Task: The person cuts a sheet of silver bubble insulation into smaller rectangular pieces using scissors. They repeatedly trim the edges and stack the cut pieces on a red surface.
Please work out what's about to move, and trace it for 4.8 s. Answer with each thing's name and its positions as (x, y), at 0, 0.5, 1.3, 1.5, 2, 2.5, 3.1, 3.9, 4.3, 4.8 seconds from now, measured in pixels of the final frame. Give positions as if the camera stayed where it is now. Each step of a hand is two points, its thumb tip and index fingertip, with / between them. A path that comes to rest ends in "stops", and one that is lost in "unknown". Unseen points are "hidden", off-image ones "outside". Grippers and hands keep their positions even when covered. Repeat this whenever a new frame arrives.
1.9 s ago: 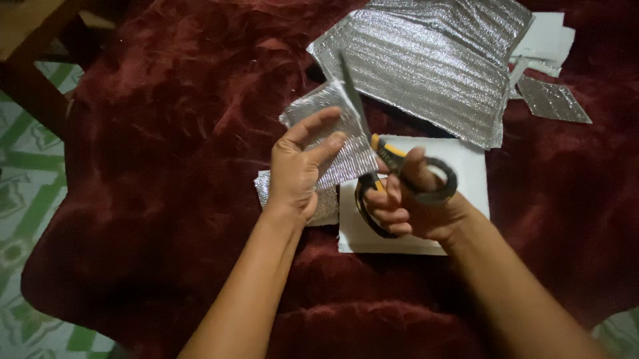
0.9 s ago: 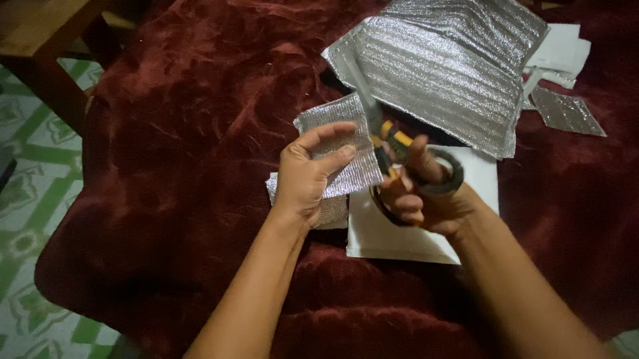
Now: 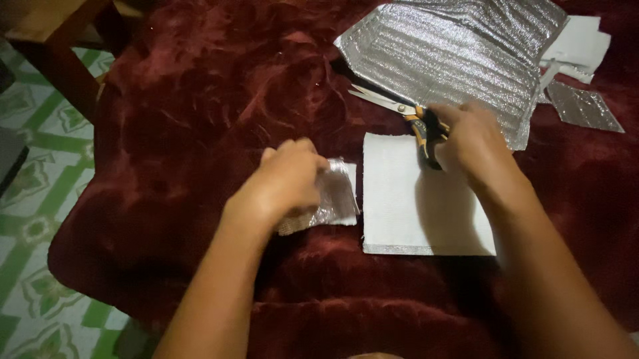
black and yellow scissors: (419, 118) (334, 181) stops
stack of silver insulation rectangles: (321, 197) (401, 150) (596, 170) (607, 216) (535, 151) (536, 162) (487, 160) (344, 145) (322, 157) (336, 154)
bunch of white and silver insulation pieces: (579, 47) (579, 47) (579, 47) (579, 47) (579, 47) (579, 47) (563, 42) (610, 60) (429, 108) (417, 130)
tapered silver insulation piece: (584, 107) (584, 107) (584, 107) (584, 107) (584, 107) (584, 107) (584, 107) (577, 95) (415, 166) hidden
left hand: (307, 194)/(328, 166) (391, 154)/(367, 94) (549, 206)/(548, 176) (555, 222)/(547, 225) (506, 183)/(485, 156) (514, 182)/(486, 152) (475, 170)/(450, 152) (339, 147)/(338, 150) (319, 159)/(312, 144) (332, 156)/(322, 144)
right hand: (443, 147)/(428, 106) (463, 131)/(468, 112) (549, 96)/(559, 88) (538, 94)/(546, 82) (495, 99)/(504, 84) (496, 90)/(507, 71) (547, 66)/(567, 43) (545, 87)/(544, 79) (436, 118)/(437, 112) (427, 126)/(437, 116)

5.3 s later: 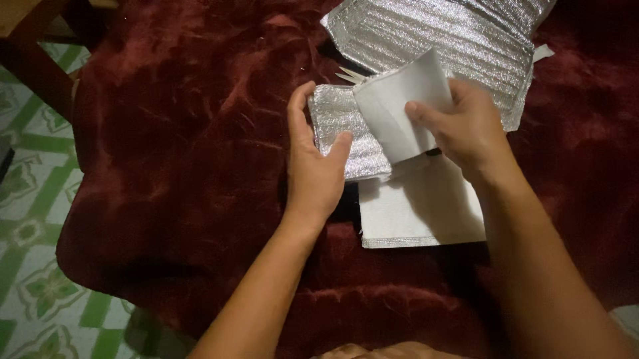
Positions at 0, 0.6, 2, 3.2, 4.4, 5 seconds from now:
stack of silver insulation rectangles: (344, 133) (307, 192) (317, 230) stops
bunch of white and silver insulation pieces: (404, 110) (405, 120) (337, 136) (314, 148) (319, 142) (340, 112)
left hand: (347, 137)/(311, 84) (303, 192)/(273, 145) (321, 137)/(331, 124) (298, 144)/(303, 135) (284, 135)/(261, 99) (337, 132)/(326, 113)
right hand: (414, 108)/(424, 96) (428, 113)/(433, 95) (343, 170)/(338, 133) (350, 150)/(343, 136) (452, 80)/(460, 69) (346, 159)/(343, 140)

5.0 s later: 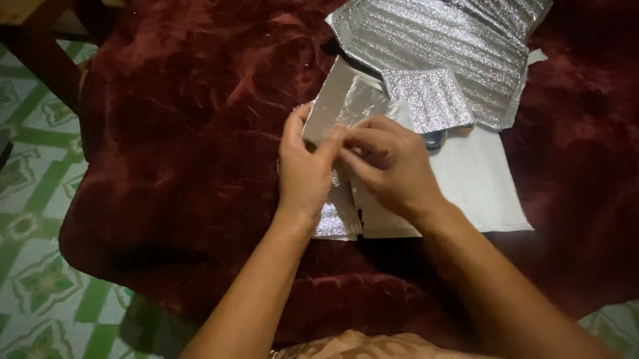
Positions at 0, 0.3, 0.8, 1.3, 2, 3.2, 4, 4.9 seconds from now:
bunch of white and silver insulation pieces: (344, 105) (340, 121) (305, 115) (305, 112) (359, 113) (340, 96) (359, 104) (337, 103)
tapered silver insulation piece: (429, 99) (426, 100) (448, 79) (380, 169) (389, 119) (346, 78) (400, 44) (416, 50)
left hand: (339, 125)/(329, 107) (297, 121)/(299, 110) (265, 126)/(266, 117) (270, 124)/(264, 117) (306, 97)/(309, 95) (302, 104)/(301, 94) (306, 112)/(309, 109) (293, 106)/(286, 101)
right hand: (348, 152)/(345, 133) (442, 105)/(471, 82) (486, 79)/(485, 78) (403, 150)/(413, 143) (415, 93)/(425, 87) (337, 128)/(350, 109) (432, 44)/(437, 49) (444, 54)/(461, 34)

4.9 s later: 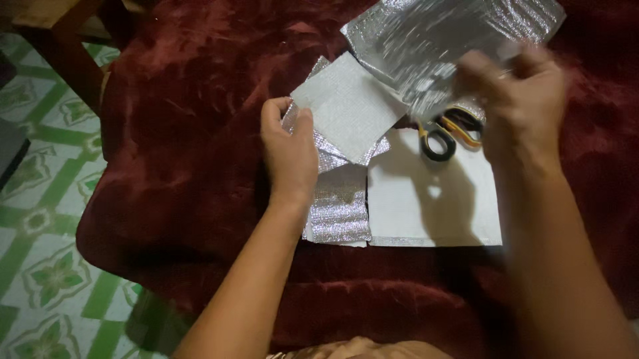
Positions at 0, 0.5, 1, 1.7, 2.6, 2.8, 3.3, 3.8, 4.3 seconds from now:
bunch of white and silver insulation pieces: (349, 108) (366, 101) (366, 104) (365, 108) (370, 110) (388, 93) (381, 109) (343, 126) (271, 135)
tapered silver insulation piece: (429, 58) (395, 63) (390, 66) (377, 93) hidden hidden hidden hidden hidden
left hand: (306, 110)/(300, 105) (314, 108)/(310, 104) (332, 115)/(318, 107) (332, 116)/(323, 109) (339, 111)/(334, 106) (333, 111)/(331, 108) (325, 114)/(320, 118) (322, 112)/(321, 113) (241, 147)/(205, 113)
right hand: (457, 63)/(475, 43) (419, 73)/(419, 85) (425, 75)/(428, 67) (413, 87)/(415, 80) (400, 104)/(401, 91) (431, 68)/(437, 54) (455, 51)/(479, 22) (350, 155)/(342, 121) (391, 128)/(389, 116)

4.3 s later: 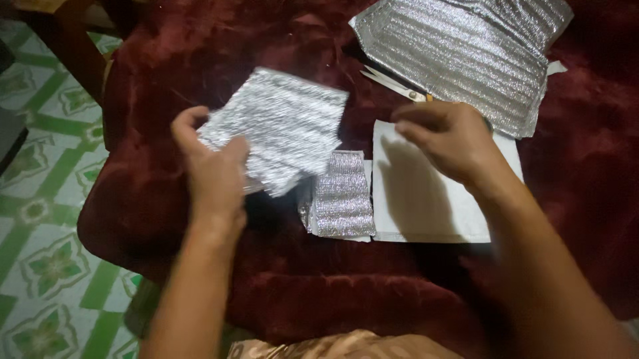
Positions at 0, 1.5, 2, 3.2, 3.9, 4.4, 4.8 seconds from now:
black and yellow scissors: (415, 96) (415, 96) (415, 96) (415, 96) (429, 106) (474, 98) (446, 97)
white-backed silver insulation sheet: (439, 187) (439, 187) (439, 187) (439, 187) (439, 187) (410, 152) (380, 130)
stack of silver insulation rectangles: (337, 195) (328, 187) (304, 229) (310, 168) (278, 172) stops
bunch of white and silver insulation pieces: (277, 130) (268, 122) (262, 124) (301, 148) hidden hidden hidden
left hand: (247, 142)/(211, 106) (228, 124)/(212, 115) (228, 135)/(208, 125) (307, 151)/(262, 119) (378, 156)/(367, 122) (360, 93)/(361, 84) (311, 85)/(319, 95)
right hand: (398, 126)/(396, 114) (352, 174)/(355, 150) (304, 227)/(327, 193) (318, 154)/(332, 103) (439, 128)/(447, 100) (482, 108)/(484, 79) (458, 109)/(463, 96)

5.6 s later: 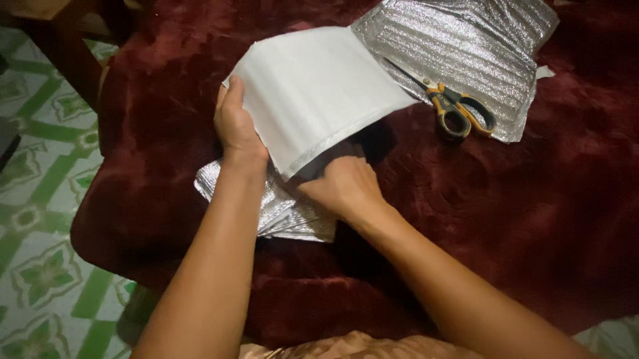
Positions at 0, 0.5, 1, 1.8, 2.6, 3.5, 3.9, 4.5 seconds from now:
white-backed silver insulation sheet: (318, 95) (319, 109) (373, 130) (395, 90) (364, 85) (361, 92) (367, 102) (337, 78)
stack of silver insulation rectangles: (285, 204) (292, 224) (397, 232) (390, 225) stops
left hand: (232, 75)/(247, 63) (247, 79)/(263, 67) (298, 100)/(310, 102) (330, 94)/(280, 64) (341, 84)/(323, 49) (364, 103)/(355, 61) (370, 124)/(360, 82) (334, 95)/(321, 62)
right hand: (294, 186)/(321, 163) (290, 201)/(301, 192) (400, 217)/(420, 176) (426, 107)/(439, 88) (420, 151)/(379, 101) (385, 100)/(378, 107) (418, 98)/(411, 99) (450, 118)/(449, 101)

